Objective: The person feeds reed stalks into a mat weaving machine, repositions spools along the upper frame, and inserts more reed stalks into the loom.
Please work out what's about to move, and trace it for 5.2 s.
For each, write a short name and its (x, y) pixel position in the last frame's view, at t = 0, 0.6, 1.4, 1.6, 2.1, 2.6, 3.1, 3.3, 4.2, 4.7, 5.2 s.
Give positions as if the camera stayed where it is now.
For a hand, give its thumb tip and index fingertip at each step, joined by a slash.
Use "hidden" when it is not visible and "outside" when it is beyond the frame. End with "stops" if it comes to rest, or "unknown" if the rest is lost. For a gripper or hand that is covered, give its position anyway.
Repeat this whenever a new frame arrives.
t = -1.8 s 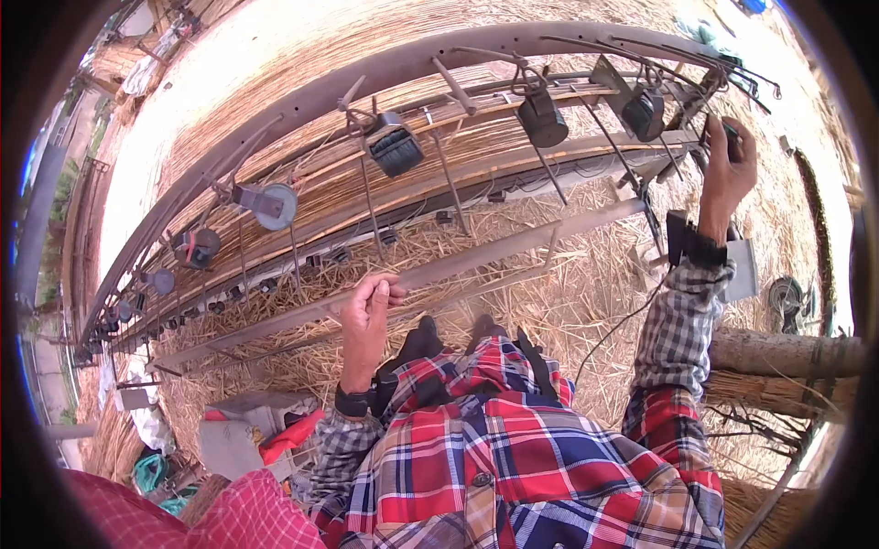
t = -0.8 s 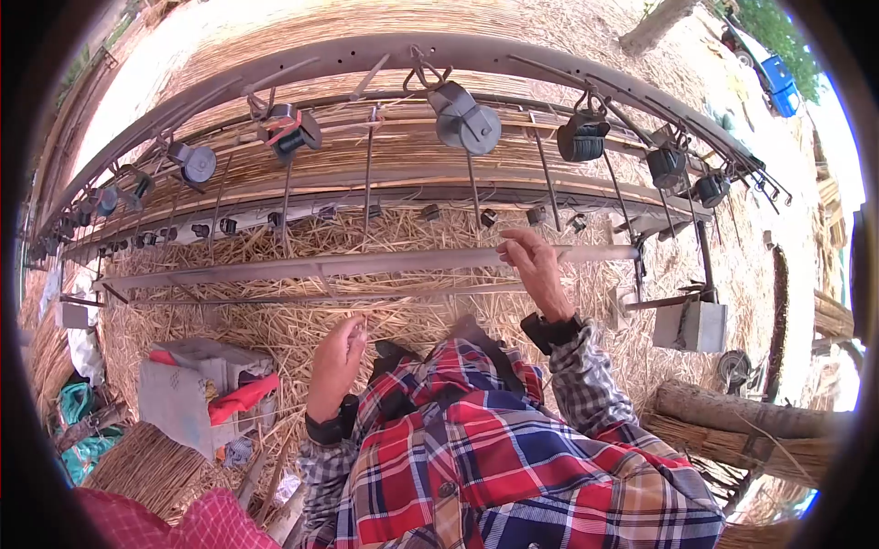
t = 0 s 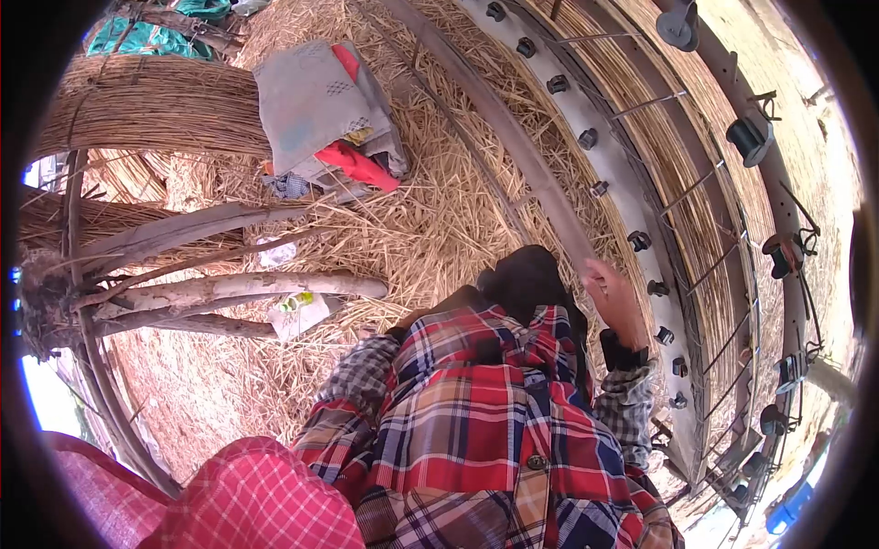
left hand: (434, 314)/(438, 318) (395, 258)/(400, 261) (333, 112)/(328, 122) (331, 109)/(330, 117) (324, 82)/(327, 92) (328, 79)/(331, 93) (326, 61)/(333, 73) (318, 29)/(324, 40) outside outside outside
right hand: (589, 281)/(590, 263) (518, 158)/(516, 138) outside outside outside outside outside outside unknown

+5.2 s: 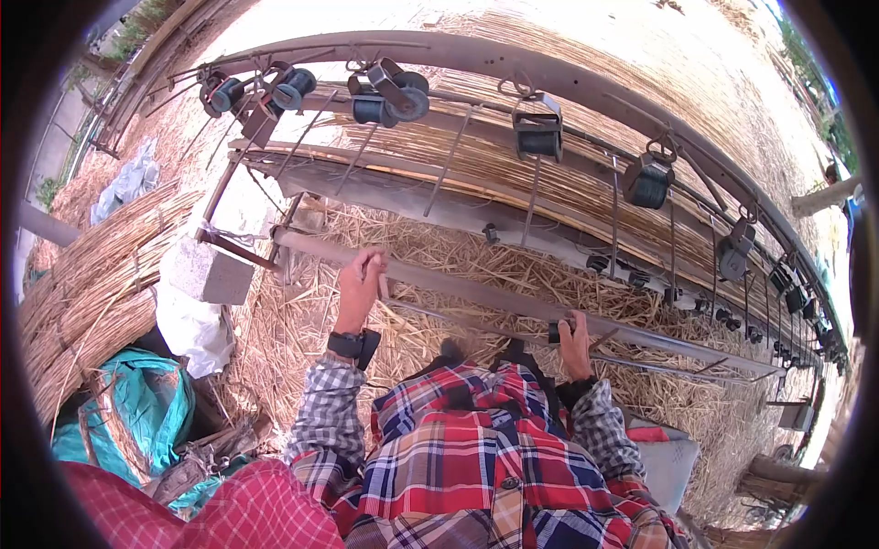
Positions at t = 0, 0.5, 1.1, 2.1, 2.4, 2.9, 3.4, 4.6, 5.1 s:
dark twine spool in metal holder: (405, 96) (403, 93) (371, 18) (369, 270) hidden hidden hidden hidden hidden
dark twine spool in metal holder: (293, 88) (293, 88) (293, 88) (293, 88) (293, 88) (294, 80) (262, 32) hidden hidden
left hand: (377, 260)/(381, 251) (412, 114)/(411, 67) (391, 23)/(358, 2) (369, 270)/(367, 271) (324, 199)/(300, 180) (293, 96)/(291, 60) (278, 37)/(259, 30) (231, 105)/(220, 68) (213, 87)/(188, 73)
right hand: (563, 322)/(570, 312) (551, 335)/(549, 329) (563, 367)/(558, 364) (580, 344)/(575, 341) (586, 344)/(581, 342) (565, 372)/(562, 371) (535, 390)/(532, 388) (536, 362)/(532, 363) (526, 366)/(527, 372)

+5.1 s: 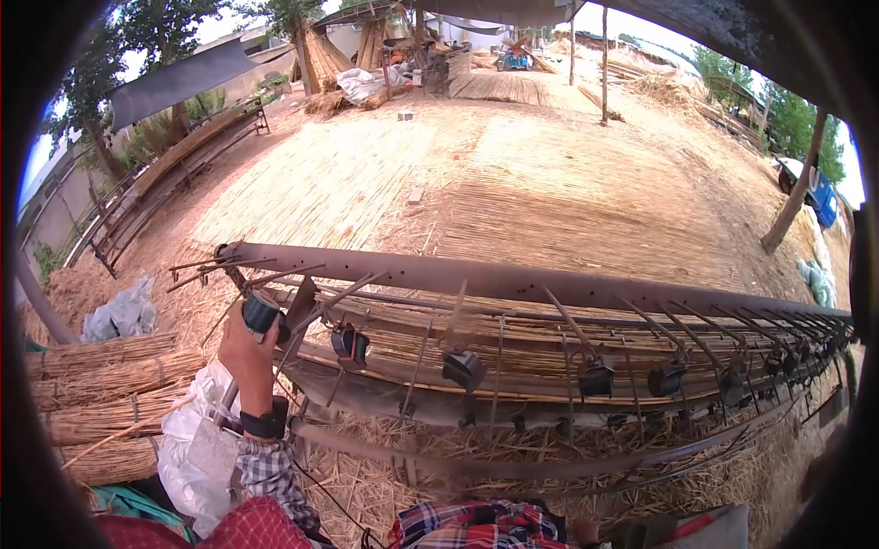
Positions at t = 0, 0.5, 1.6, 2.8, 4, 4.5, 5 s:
dark twine spool in metal holder: (262, 316) (238, 268) (338, 448) hidden hidden hidden hidden
left hand: (271, 321)/(243, 300) (250, 270)/(248, 265) (325, 452)/(337, 454) (422, 395)/(411, 385) (425, 394)/(412, 383) (423, 392)/(412, 380) (408, 376)/(406, 382)
right hand: (570, 520)/(571, 524) (573, 522)/(575, 521) (589, 501)/(585, 501) (633, 410)/(639, 400) (638, 402)/(643, 397) (638, 404)/(645, 395) (635, 408)/(637, 409)

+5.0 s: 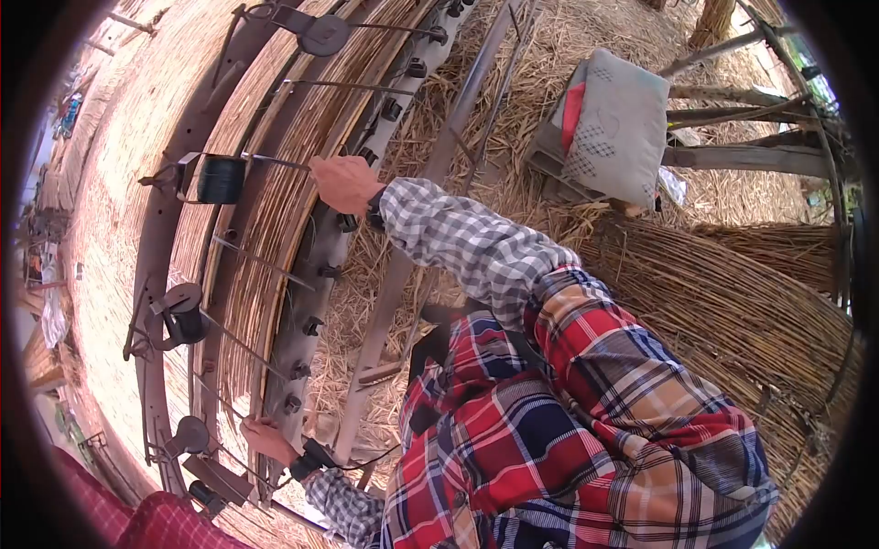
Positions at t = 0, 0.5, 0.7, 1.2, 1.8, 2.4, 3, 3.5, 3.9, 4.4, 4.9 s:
small bunch of reed stalks: hidden hidden hidden hidden hidden hidden hidden (623, 100) (611, 163) (620, 107) (541, 89)
left hand: (243, 420)/(253, 417) (309, 412)/(313, 411) (408, 312)/(405, 312) (700, 34)/(694, 11) outside outside (530, 54)/(526, 56) (552, 99)/(549, 101) (549, 108)/(548, 111) (557, 102)/(556, 108) (544, 102)/(546, 109)
right hand: (317, 181)/(323, 174) (578, 227)/(575, 225) (611, 242)/(609, 244) (615, 166)/(610, 166) (614, 147)/(612, 148) (603, 155)/(606, 160) (605, 207)/(611, 213) (618, 109)/(616, 118) (611, 184)/(616, 185) (625, 121)/(624, 126) (547, 106)/(540, 113)

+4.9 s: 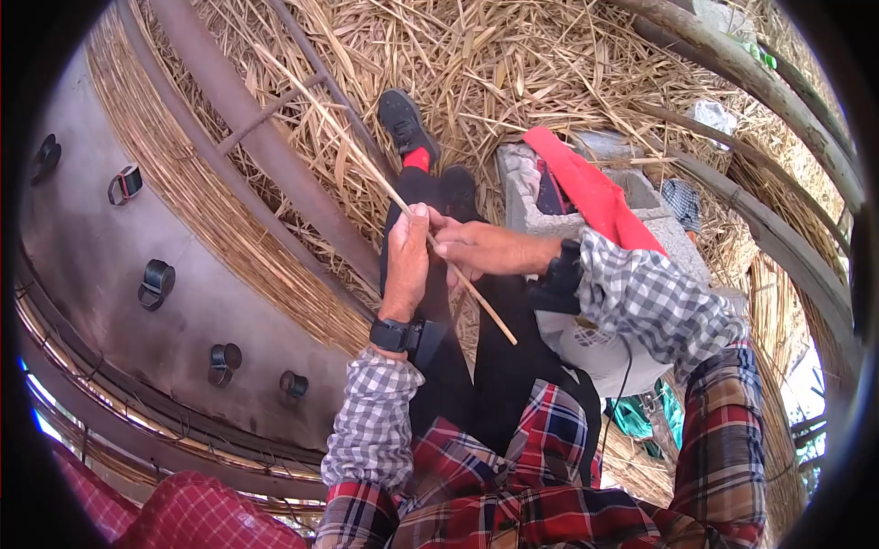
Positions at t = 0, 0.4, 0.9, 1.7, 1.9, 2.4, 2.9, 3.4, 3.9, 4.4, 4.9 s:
small bunch of reed stalks: (389, 189) (359, 168) (365, 165) (325, 148) (310, 142) (291, 113) (289, 140) (260, 103) outside hidden hidden
short dry reed stalk: hidden hidden (464, 123) (505, 67) (638, 1) hidden hidden hidden hidden hidden hidden
left hand: (422, 203)/(441, 220) (400, 217)/(416, 230) (407, 223)/(426, 235) (394, 225)/(419, 230) (385, 214)/(412, 216) (359, 182)/(386, 182) (371, 213)/(389, 213) (349, 183)/(381, 179) (234, 56)/(338, 29) unknown
right hand: (444, 247)/(438, 256) (465, 159)/(469, 152) (465, 124)/(469, 134) (530, 94)/(522, 112) (662, 86)/(644, 100) (514, 78)/(518, 61) (389, 83)/(402, 73) (451, 33)/(442, 50) (402, 152)/(383, 132) unknown

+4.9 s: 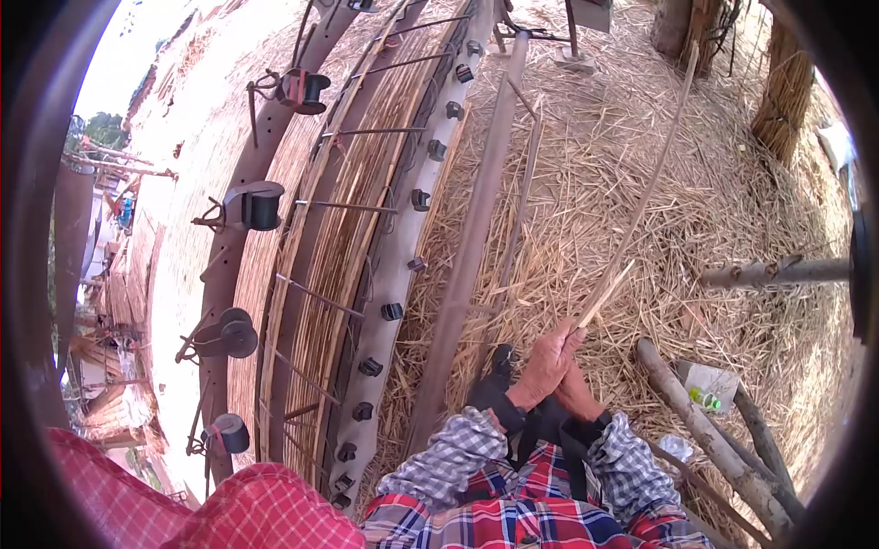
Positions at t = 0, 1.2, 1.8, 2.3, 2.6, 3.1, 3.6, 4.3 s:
small bunch of reed stalks: (608, 281) (382, 511) outside outside outside outside outside hidden
left hand: (579, 331)/(578, 320) (386, 526)/(378, 520) outside outside outside outside outside outside
right hand: (539, 370)/(536, 357) (380, 482)/(383, 481) (309, 538)/(312, 537) outside outside outside outside outside

